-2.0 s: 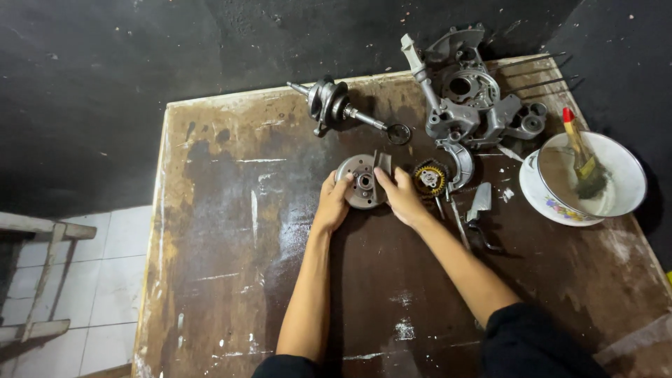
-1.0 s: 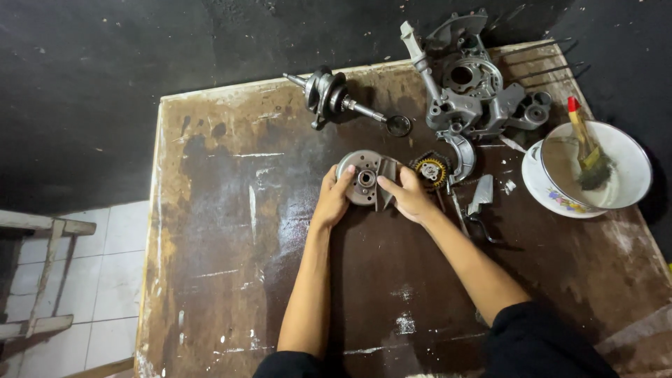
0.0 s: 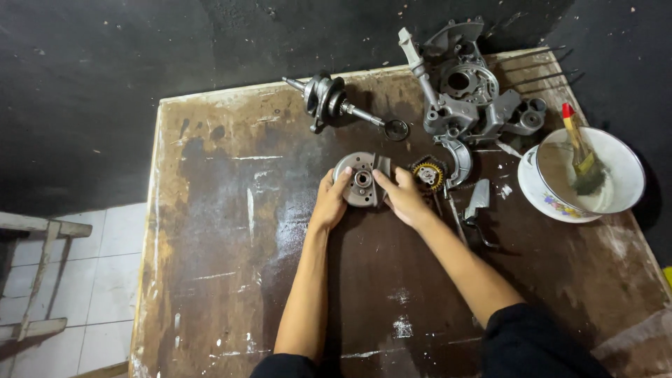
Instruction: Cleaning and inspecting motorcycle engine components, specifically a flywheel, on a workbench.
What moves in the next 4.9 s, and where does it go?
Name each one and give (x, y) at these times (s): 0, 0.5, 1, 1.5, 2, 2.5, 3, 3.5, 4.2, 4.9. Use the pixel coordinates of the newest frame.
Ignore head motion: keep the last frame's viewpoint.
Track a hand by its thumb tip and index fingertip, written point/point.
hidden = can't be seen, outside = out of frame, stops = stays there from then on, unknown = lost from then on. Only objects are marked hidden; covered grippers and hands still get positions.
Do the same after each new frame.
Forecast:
folded piece of sandpaper: (382, 168) (383, 185) (382, 166) (385, 183) (381, 167) (382, 176) (382, 180) (379, 186) (381, 176) (382, 177)
right hand: (375, 174)/(371, 165) (376, 178)/(371, 170) (375, 174)/(369, 169) (376, 176)/(371, 169) (374, 170)/(374, 165) (375, 183)/(383, 160) (373, 184)/(377, 161) (374, 189)/(373, 158) (373, 183)/(372, 161) (376, 180)/(373, 172)

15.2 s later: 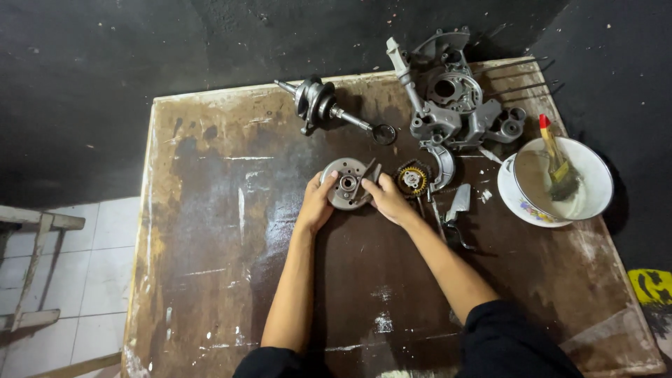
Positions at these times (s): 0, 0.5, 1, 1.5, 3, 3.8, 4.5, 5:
folded piece of sandpaper: (368, 178) (361, 195) (365, 174) (362, 190) (357, 172) stops
right hand: (361, 187)/(359, 178) (356, 191)/(356, 169) (359, 180)/(357, 174) (356, 191)/(355, 165) (344, 207)/(354, 176) (345, 207)/(356, 174) stops

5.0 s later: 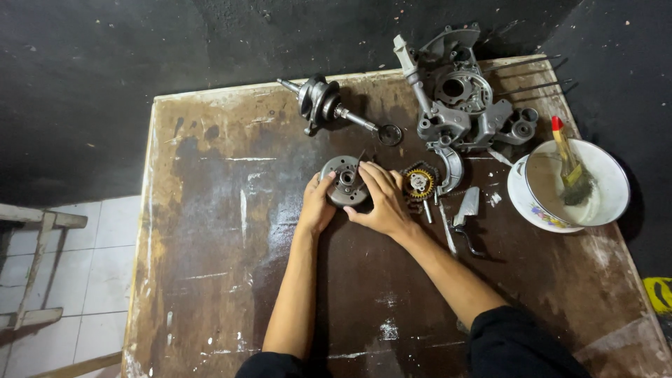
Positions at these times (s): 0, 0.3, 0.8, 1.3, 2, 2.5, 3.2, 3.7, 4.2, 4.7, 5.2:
folded piece of sandpaper: (363, 171) (363, 169) (362, 170) (362, 177) (361, 179) (361, 170) (363, 172) (362, 170) (360, 179) (371, 171) (359, 185)
right hand: (349, 209)/(359, 171) (349, 208)/(358, 171) (348, 208)/(356, 174) (349, 209)/(356, 178) (347, 209)/(357, 179) (346, 208)/(358, 171) (347, 208)/(360, 171) (347, 208)/(358, 173) (352, 201)/(357, 182) (354, 201)/(362, 177) (353, 206)/(359, 188)

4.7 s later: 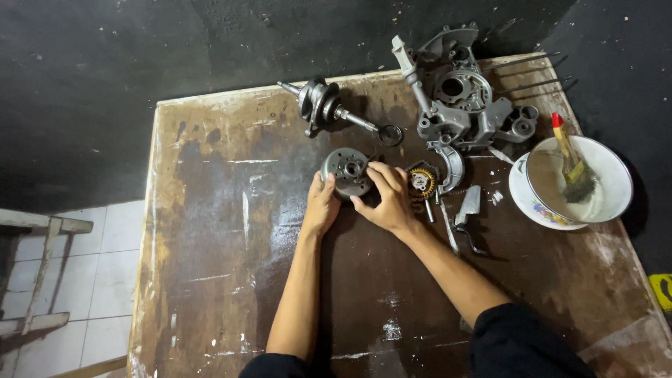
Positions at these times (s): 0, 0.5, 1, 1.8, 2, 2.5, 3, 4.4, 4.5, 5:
folded piece of sandpaper: (370, 171) (358, 185) (365, 171) (357, 182) (366, 173) (356, 182) (368, 172) (367, 174) (365, 175) (359, 178)
right hand: (353, 201)/(361, 177) (352, 206)/(358, 188) (349, 209)/(358, 184) (354, 202)/(358, 186) (352, 199)/(360, 180) (350, 204)/(357, 184) (354, 197)/(363, 178) (368, 185)/(366, 176) (365, 189)/(364, 185) (362, 189)/(361, 180)

